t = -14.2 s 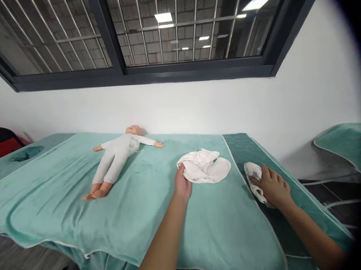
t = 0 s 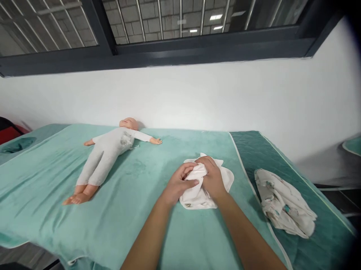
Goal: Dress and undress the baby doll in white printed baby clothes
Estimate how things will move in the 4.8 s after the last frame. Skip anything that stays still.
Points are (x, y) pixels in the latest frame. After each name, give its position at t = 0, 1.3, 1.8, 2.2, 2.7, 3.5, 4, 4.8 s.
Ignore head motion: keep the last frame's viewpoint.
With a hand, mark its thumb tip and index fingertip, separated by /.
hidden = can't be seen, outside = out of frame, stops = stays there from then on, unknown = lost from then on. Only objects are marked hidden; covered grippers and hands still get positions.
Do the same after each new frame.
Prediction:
white baby wrap shirt: (203, 184) (175, 223) (184, 197) (183, 218) (183, 185) (186, 182) (187, 172) (186, 166)
left hand: (199, 183)/(196, 169) (143, 175)/(153, 168) (135, 179)/(136, 183) (144, 191)/(129, 196) (168, 163)/(169, 159) (175, 166)/(172, 152) (180, 154)/(175, 144) (179, 156)/(173, 148)
right hand: (200, 171)/(196, 165) (209, 180)/(217, 184) (234, 179)/(240, 181) (238, 185)/(244, 194) (199, 165)/(196, 157) (188, 166)/(196, 156) (190, 157)/(197, 145) (192, 156)/(198, 150)

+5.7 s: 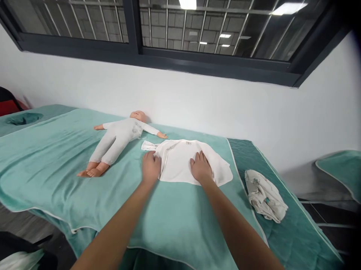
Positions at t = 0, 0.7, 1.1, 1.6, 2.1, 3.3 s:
left hand: (157, 157)/(158, 153) (157, 148)/(156, 143) stops
right hand: (193, 160)/(199, 154) (194, 161)/(193, 156) (224, 154)/(222, 150) (217, 162)/(220, 163) (239, 153)/(238, 153) (189, 176)/(185, 164)

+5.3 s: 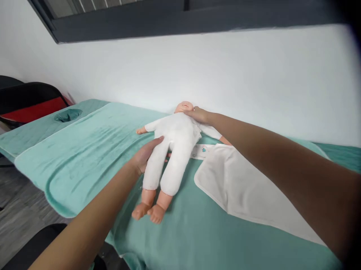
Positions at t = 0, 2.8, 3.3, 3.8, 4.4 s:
baby doll: (175, 139) (284, 174) (287, 174) (283, 179) (274, 171)
white baby wrap shirt: (254, 189) (254, 189) (254, 189) (254, 189) (237, 183)
left hand: (165, 137)/(173, 145) (278, 179)/(273, 174) (287, 186)/(278, 175) (252, 170)/(249, 163) (226, 155)/(224, 152)

